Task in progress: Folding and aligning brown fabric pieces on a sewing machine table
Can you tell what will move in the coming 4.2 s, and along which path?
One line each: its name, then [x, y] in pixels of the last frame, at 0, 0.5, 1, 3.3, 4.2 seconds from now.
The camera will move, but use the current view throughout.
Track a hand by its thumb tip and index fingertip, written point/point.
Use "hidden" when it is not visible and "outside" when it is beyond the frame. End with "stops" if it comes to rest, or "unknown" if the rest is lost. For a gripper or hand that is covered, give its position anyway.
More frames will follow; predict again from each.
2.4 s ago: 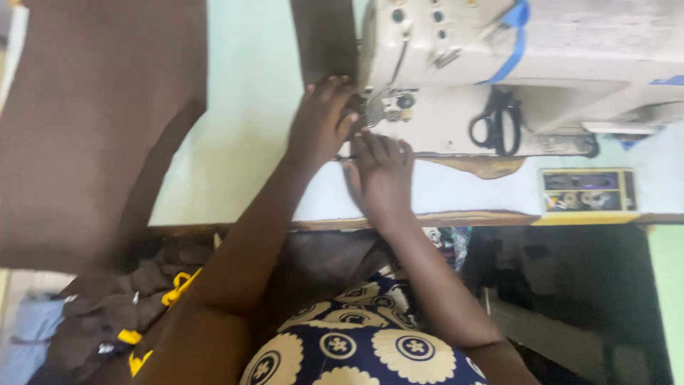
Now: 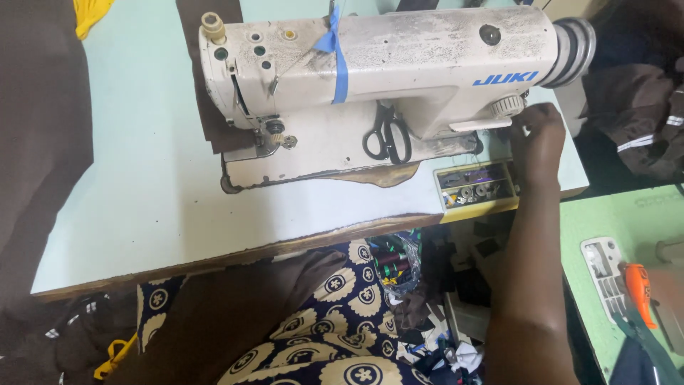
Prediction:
brown fabric piece: [240, 310] [240, 310] [240, 310] [218, 251] [243, 213]
right hand: [515, 119]/[516, 114] [514, 154]/[510, 131] [510, 150]/[508, 137] [281, 298]/[281, 286] [311, 227]/[307, 236]

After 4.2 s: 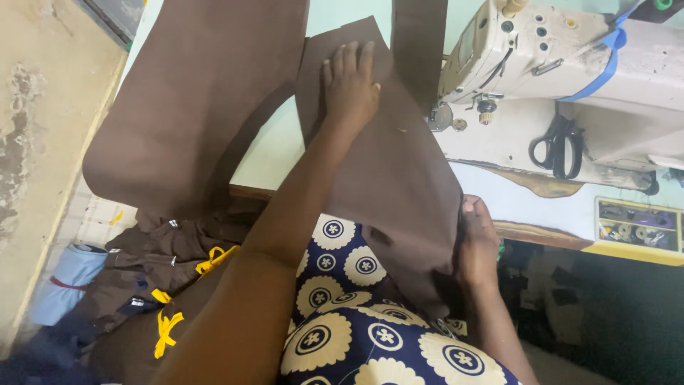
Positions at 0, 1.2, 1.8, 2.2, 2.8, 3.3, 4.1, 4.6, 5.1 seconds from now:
brown fabric piece: [395, 171] [368, 158] [366, 212] [391, 228] [391, 221] [392, 208] [393, 178] [399, 161] [395, 166]
left hand: [377, 86]/[370, 44] [331, 24]/outside [385, 155]/[380, 119] [432, 153]/[428, 123] [434, 143]/[428, 114] [425, 152]/[421, 119] [428, 125]/[428, 95] [394, 90]/[386, 65] [374, 221]/[380, 213]
right hand: [467, 202]/[454, 210] [396, 270]/[388, 237] [392, 270]/[378, 250] [410, 284]/[399, 272] [406, 269]/[399, 256] [404, 240]/[400, 225] [424, 150]/[414, 140] [420, 217]/[424, 193] [344, 302]/[343, 286]

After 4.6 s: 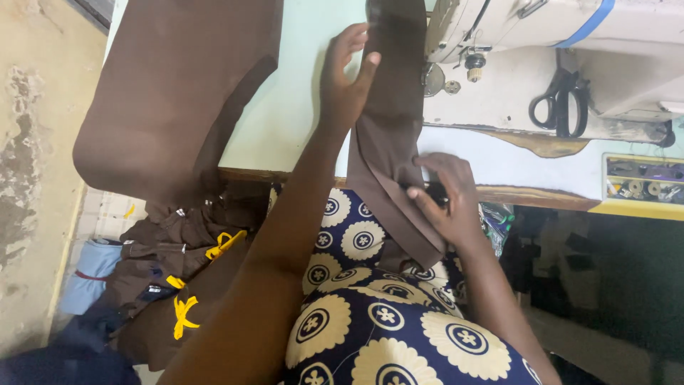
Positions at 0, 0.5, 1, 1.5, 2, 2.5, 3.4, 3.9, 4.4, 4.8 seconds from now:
brown fabric piece: [389, 134] [384, 142] [391, 141] [397, 160] [398, 149] [389, 96] [386, 63] [389, 26] outside outside
left hand: [376, 57]/[366, 29] [365, 197]/[372, 189] [405, 279]/[401, 234] [353, 307]/[378, 314] [367, 159]/[397, 115] [420, 157]/[414, 118] [411, 154]/[409, 117] [408, 87]/[406, 54] [422, 24]/outside outside
right hand: [411, 189]/[414, 164] [336, 280]/[334, 264] [422, 216]/[413, 197] [423, 281]/[412, 236] [394, 288]/[393, 281] [398, 251]/[382, 241] [411, 190]/[400, 190] [407, 129]/[403, 122] [408, 132]/[406, 113] [406, 140]/[407, 118]

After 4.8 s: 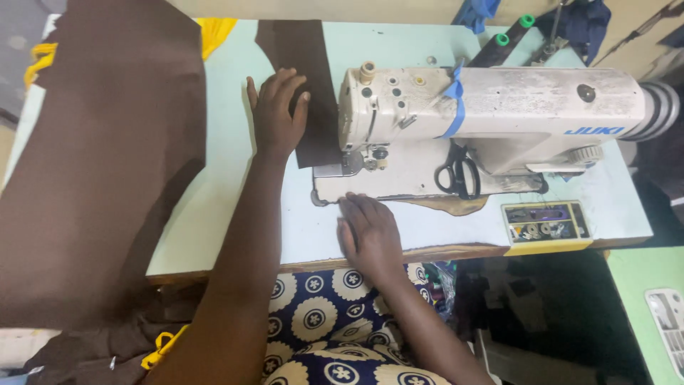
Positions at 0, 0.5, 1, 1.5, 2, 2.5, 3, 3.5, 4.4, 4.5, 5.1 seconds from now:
brown fabric piece: [312, 91] [289, 103] stops
brown fabric piece: [107, 160] [107, 160] [107, 160] [107, 160] [90, 182] [218, 221] [266, 233] [261, 230] [294, 256] [329, 252] [311, 283]
left hand: [303, 95]/[305, 81] [167, 183]/[151, 174] [147, 174]/[133, 161] [142, 212]/[123, 195] [142, 208]/[126, 187] [261, 250]/[270, 280] [273, 267]/[269, 272] [308, 271]/[321, 271] [347, 287]/[350, 288] [355, 286]/[357, 271] [138, 255]/[152, 225]
right hand: [342, 220]/[340, 199] [335, 223]/[334, 203] [342, 233]/[340, 210] [314, 275]/[306, 261] [312, 276]/[306, 263] [319, 255]/[309, 243] [376, 248]/[366, 237] [311, 299]/[314, 297] [347, 298]/[337, 256] [361, 285]/[352, 253] [472, 235]/[458, 229]

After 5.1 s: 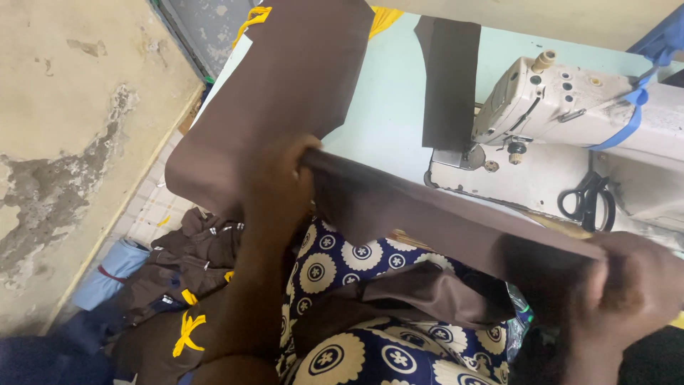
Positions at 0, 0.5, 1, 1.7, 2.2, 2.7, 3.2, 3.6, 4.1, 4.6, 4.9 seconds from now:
brown fabric piece: [449, 225] [428, 219] [452, 210] [456, 222] [433, 203] [428, 198] [421, 215] [411, 245] [423, 253] [425, 239] [432, 237]
left hand: [299, 167]/[317, 148] [387, 72]/[398, 56] [396, 87]/[414, 42] [424, 78]/[430, 72] [405, 56]/[401, 57] [392, 72]/[398, 45] [404, 94]/[409, 90] [441, 186]/[445, 163] [464, 186]/[461, 162] [466, 169]/[465, 140] [469, 192]/[460, 154]
right hand: [610, 255]/[593, 246] [515, 308]/[520, 316] [524, 317]/[539, 334] [544, 345]/[548, 329] [481, 360]/[474, 334] [461, 345]/[437, 329] [460, 261]/[466, 210] [414, 307]/[407, 293] [432, 317]/[417, 304] [426, 298]/[417, 289] [429, 302]/[424, 283]

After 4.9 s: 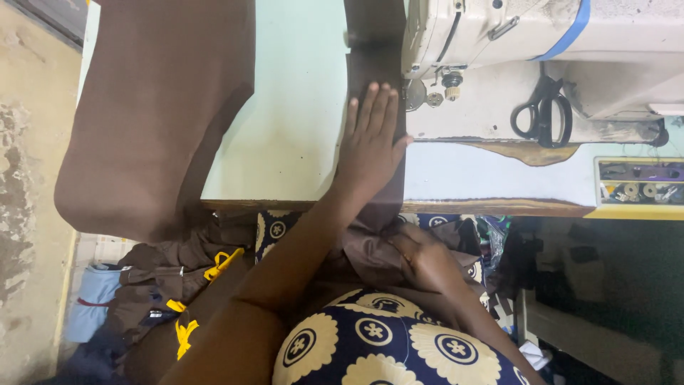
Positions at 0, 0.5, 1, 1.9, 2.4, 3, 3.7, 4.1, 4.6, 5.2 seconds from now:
brown fabric piece: [383, 198] [379, 191] [381, 158] [373, 152] [372, 168] [383, 186] [383, 221] [383, 229] [378, 189] [371, 129]
left hand: [411, 136]/[393, 93] [407, 155]/[405, 117] [408, 105]/[403, 62] [332, 203]/[346, 209] [375, 261]/[384, 236] [392, 325]/[365, 327] [397, 364]/[432, 343] [399, 345]/[398, 299] [355, 192]/[343, 128] [390, 197]/[399, 174]
right hand: [399, 258]/[390, 241] [397, 192]/[394, 175] [405, 134]/[395, 119] [370, 243]/[381, 234] [389, 295]/[371, 278] [392, 283]/[387, 245] [432, 320]/[419, 295] [425, 315]/[402, 291] [410, 324]/[386, 316] [391, 274]/[379, 257]

